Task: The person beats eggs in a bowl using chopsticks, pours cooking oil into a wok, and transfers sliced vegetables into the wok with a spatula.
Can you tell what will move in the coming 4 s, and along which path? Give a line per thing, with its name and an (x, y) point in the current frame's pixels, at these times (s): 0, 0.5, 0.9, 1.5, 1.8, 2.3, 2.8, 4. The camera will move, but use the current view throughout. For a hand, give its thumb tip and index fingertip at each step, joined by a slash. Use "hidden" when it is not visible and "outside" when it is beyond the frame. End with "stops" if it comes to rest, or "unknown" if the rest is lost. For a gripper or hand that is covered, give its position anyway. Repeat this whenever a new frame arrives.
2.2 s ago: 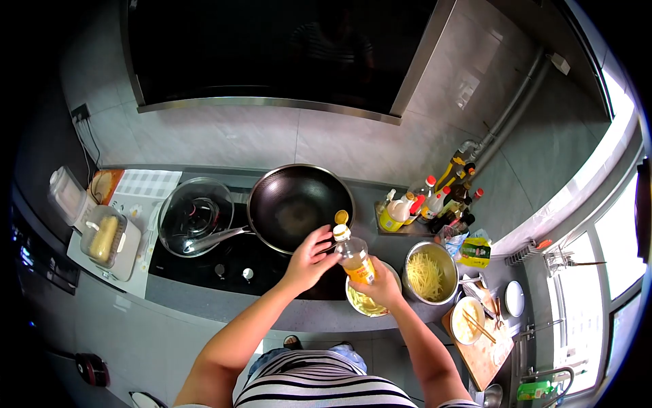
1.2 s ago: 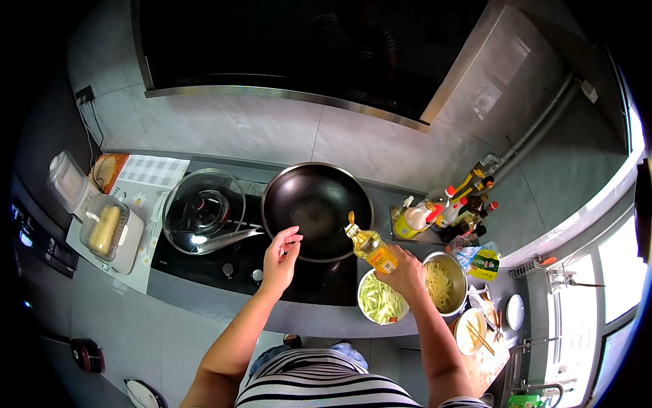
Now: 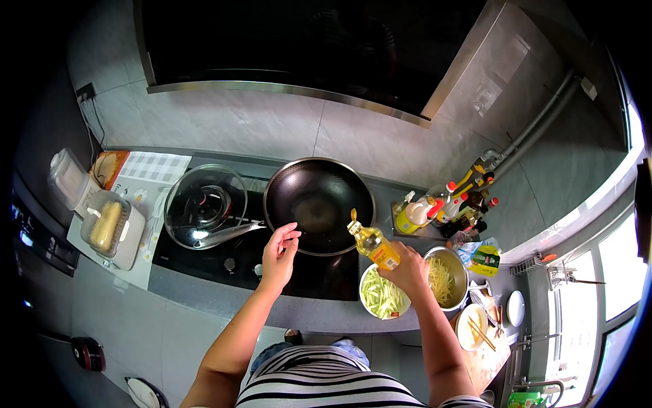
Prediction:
clear cooking oil bottle with yellow cap: (378, 249) (379, 251) (378, 253) (378, 254) (380, 257) (380, 258) (385, 283) (458, 218)
left hand: (297, 241)/(296, 226) (295, 244)/(294, 229) (294, 243)/(293, 229) (298, 248)/(297, 235) (303, 251)/(302, 238) (317, 256)/(315, 241) (373, 256)/(374, 230) (455, 236)/(458, 216)
right hand: (383, 269)/(394, 246) (384, 271)/(395, 249) (383, 274)/(394, 251) (383, 276)/(394, 254) (385, 279)/(396, 257) (375, 281)/(386, 262) (377, 301)/(382, 278) (448, 220)/(457, 214)

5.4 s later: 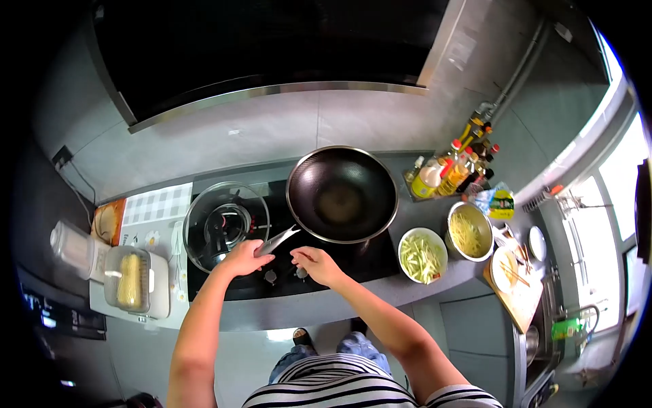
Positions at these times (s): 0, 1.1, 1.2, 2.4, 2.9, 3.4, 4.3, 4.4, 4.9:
black wok with metal handle: (341, 195) (353, 180) (354, 181) (349, 183) (338, 197) stops
left hand: (271, 261)/(264, 254) (312, 282)/(310, 271) (312, 279)/(311, 268) (313, 286)/(311, 273) (310, 298)/(309, 292) (307, 293)/(306, 282) (284, 282)/(281, 269) (284, 279)/(279, 261) (324, 285)/(329, 262)
right hand: (296, 256)/(291, 254) (311, 263)/(300, 260) (313, 260)/(301, 257) (313, 265)/(303, 264) (306, 276)/(302, 282) (306, 275)/(300, 274) (306, 271)/(304, 264) (307, 272)/(305, 266) (349, 272)/(353, 271)

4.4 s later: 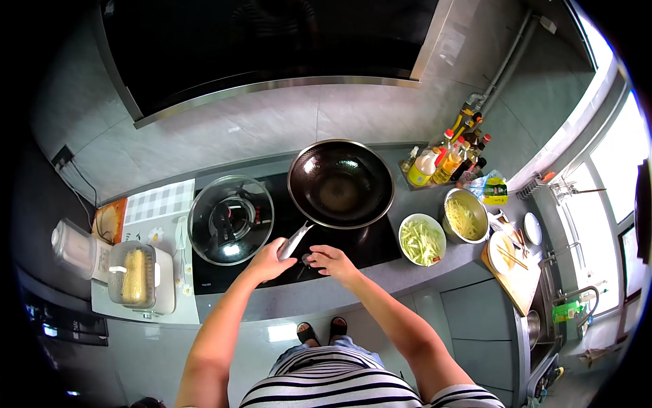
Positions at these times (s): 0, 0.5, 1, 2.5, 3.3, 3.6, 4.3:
white bowl of beaten eggs: (501, 252) (501, 252) (501, 252) (506, 251) (532, 245) (536, 246) (538, 247)
pair of wooden chopsticks: (512, 257) (512, 257) (512, 257) (522, 249) (547, 246) stops
left hand: (293, 261)/(287, 245) (334, 262)/(338, 239) (421, 278)/(430, 260) (490, 254)/(489, 249) (516, 239)/(514, 237) (520, 240)/(518, 237) (523, 238)/(521, 236)
right hand: (315, 253)/(312, 249) (355, 251)/(359, 250) (439, 266)/(435, 261) (530, 251)/(527, 251) (556, 249)/(552, 248) (556, 247)/(551, 246) (555, 254)/(550, 254)

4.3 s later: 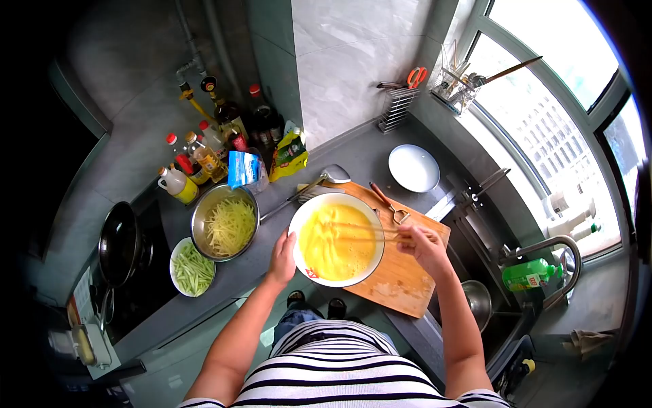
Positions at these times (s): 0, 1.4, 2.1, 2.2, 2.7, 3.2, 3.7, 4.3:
pair of wooden chopsticks: (375, 234) (388, 229) (382, 240) (383, 236) (383, 239) (385, 241) (382, 247) (382, 249)

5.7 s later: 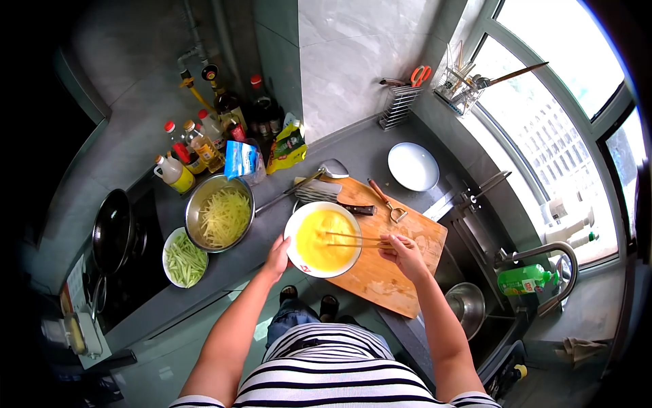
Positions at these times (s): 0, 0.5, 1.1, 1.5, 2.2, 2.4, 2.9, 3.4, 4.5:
pair of wooden chopsticks: (367, 241) (354, 238) stops
blue and white salt bag: (240, 159) (240, 159) (240, 159) (240, 159) (239, 155) (237, 146) (258, 170) (281, 205) (247, 221)
left hand: (290, 236)/(297, 231) (296, 231)/(298, 224) (296, 237)/(291, 228) (296, 230)/(290, 216) (235, 164)/(229, 169) (230, 147)/(228, 152) (230, 164)/(240, 166) (213, 217)/(241, 209) (215, 250)/(219, 237)
right hand: (394, 235)/(383, 238) (379, 235)/(372, 237) (383, 229)/(375, 227) (397, 224)/(393, 225) (288, 202)/(289, 195) (274, 193)/(279, 186) (284, 184)/(280, 183) (301, 218)/(297, 211) (259, 240)/(261, 235)

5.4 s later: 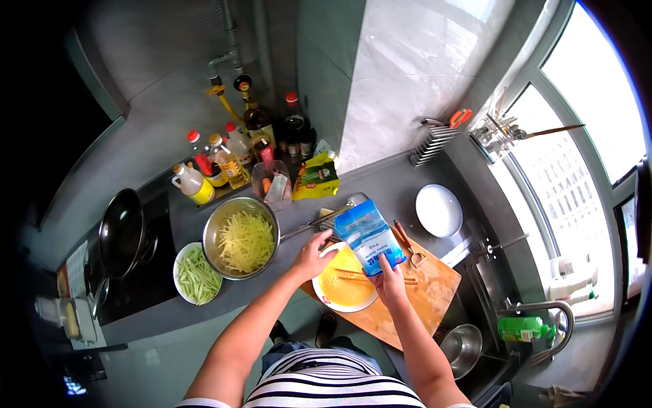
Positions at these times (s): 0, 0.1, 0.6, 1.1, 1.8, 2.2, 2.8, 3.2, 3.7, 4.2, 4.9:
blue and white salt bag: (369, 237) (356, 234) (305, 241) (293, 252) (271, 238) (275, 233) (274, 243) stops
steel bowl of shredded potato: (240, 238) (240, 238) (240, 238) (240, 238) (236, 223) (231, 215) stops
long metal spatula: (321, 219) (321, 219) (321, 219) (321, 219) (321, 219) (321, 219) (321, 219) (324, 217) (337, 215) (382, 227) (442, 323)
left hand: (335, 250)/(330, 234) (335, 255)/(334, 243) (288, 245)/(285, 250) (225, 261)/(203, 251) (221, 256)/(216, 249) (235, 255)/(234, 249) (266, 262)/(264, 259) (279, 263)/(280, 260) (282, 263)/(284, 259) (305, 272)/(308, 268) (382, 317)/(386, 313)
right hand: (382, 256)/(377, 252) (371, 252)/(364, 246) (310, 260)/(310, 252) (297, 264)/(293, 267) (273, 246)/(270, 248) (276, 237)/(273, 238) (300, 242)/(301, 229) (298, 234)/(299, 223) (313, 219)/(323, 220) (372, 267)/(376, 258) (422, 349)/(437, 339)

